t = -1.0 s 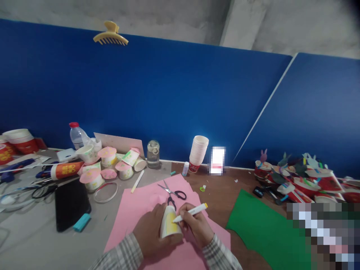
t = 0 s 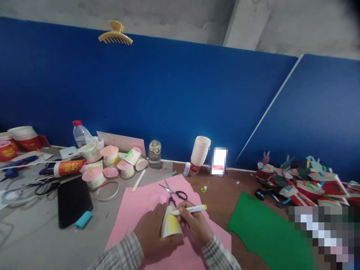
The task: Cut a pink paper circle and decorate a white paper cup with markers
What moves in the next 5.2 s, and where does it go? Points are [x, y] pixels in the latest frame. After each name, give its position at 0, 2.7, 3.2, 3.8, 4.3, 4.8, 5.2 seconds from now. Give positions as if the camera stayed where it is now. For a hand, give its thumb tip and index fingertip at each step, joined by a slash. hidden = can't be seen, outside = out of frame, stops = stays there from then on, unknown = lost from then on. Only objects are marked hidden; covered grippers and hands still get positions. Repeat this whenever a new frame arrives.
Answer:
right hand: [179, 209]/[179, 213] [179, 209]/[178, 212] [177, 211]/[178, 216] [177, 211]/[178, 215] [178, 213]/[178, 217] [177, 216]/[178, 220] [178, 214]/[179, 218]

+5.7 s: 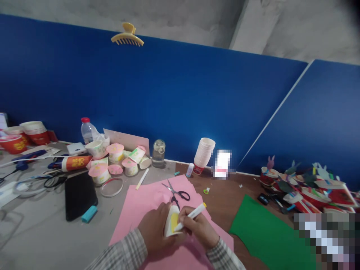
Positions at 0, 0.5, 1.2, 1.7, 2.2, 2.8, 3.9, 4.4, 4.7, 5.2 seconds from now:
white paper cup with yellow coloring: [173, 222] [174, 222] [173, 222] [173, 222] [174, 222] [173, 222] [171, 211] stops
yellow marker with white barrel: [191, 216] [192, 212] [192, 213] [191, 213] [192, 213] [191, 214] hidden [193, 230] [192, 230] [189, 231]
left hand: [179, 235]/[175, 210] [180, 236]/[175, 210] [181, 237]/[176, 213] [182, 238]/[176, 212] [182, 238]/[176, 213] [179, 236]/[175, 212] [176, 224]/[168, 194] unknown

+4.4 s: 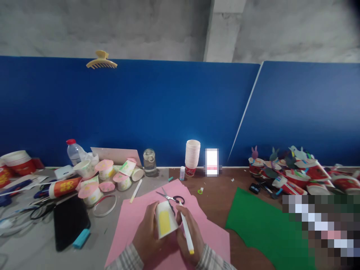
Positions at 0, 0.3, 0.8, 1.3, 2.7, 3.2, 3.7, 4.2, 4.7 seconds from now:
white paper cup with yellow coloring: [166, 220] [167, 220] [167, 220] [167, 219] [166, 221] [162, 213] [165, 218] [166, 220] [164, 217]
yellow marker with white barrel: [187, 233] [186, 233] [184, 235] [179, 244] [199, 216] [193, 226] [195, 229] [194, 227] [198, 225]
right hand: [178, 225]/[176, 208] [177, 223]/[175, 209] [177, 224]/[175, 210] [173, 228]/[169, 215] [192, 207]/[184, 202] [183, 216]/[183, 204] [185, 217]/[185, 203] [185, 222]/[178, 223] [189, 211]/[185, 204]

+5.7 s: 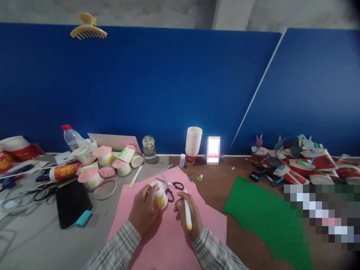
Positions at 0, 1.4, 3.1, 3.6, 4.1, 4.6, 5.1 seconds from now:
white paper cup with yellow coloring: [159, 195] [154, 204] stops
yellow marker with white barrel: [187, 211] [187, 202] hidden [172, 197] stops
green marker with white barrel: [136, 176] [136, 176] [136, 177] [136, 178] [180, 211] [182, 211] [182, 207]
right hand: [178, 201]/[176, 195] [188, 201]/[182, 200] unknown

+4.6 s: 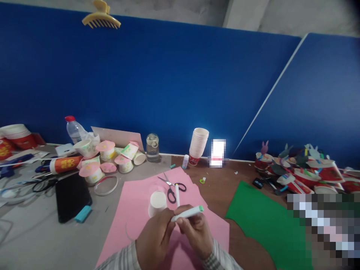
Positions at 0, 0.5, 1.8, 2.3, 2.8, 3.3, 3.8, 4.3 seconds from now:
green marker with white barrel: [187, 214] [186, 210] [195, 214] [197, 213] [227, 195] [210, 193] [197, 209] [185, 216]
left hand: [175, 222]/[181, 225] [183, 226]/[189, 229] [187, 230]/[188, 234] [189, 229]/[184, 242] [178, 253]/outside [144, 203]/[144, 197] [164, 203]/[162, 189] [155, 195]/[160, 186]
right hand: [178, 218]/[175, 215] [188, 206]/[179, 215] [197, 193]/[194, 214] [202, 189]/[197, 210] [239, 181]/[238, 191] [211, 184]/[202, 182] [187, 201]/[184, 193] [174, 215]/[174, 197]

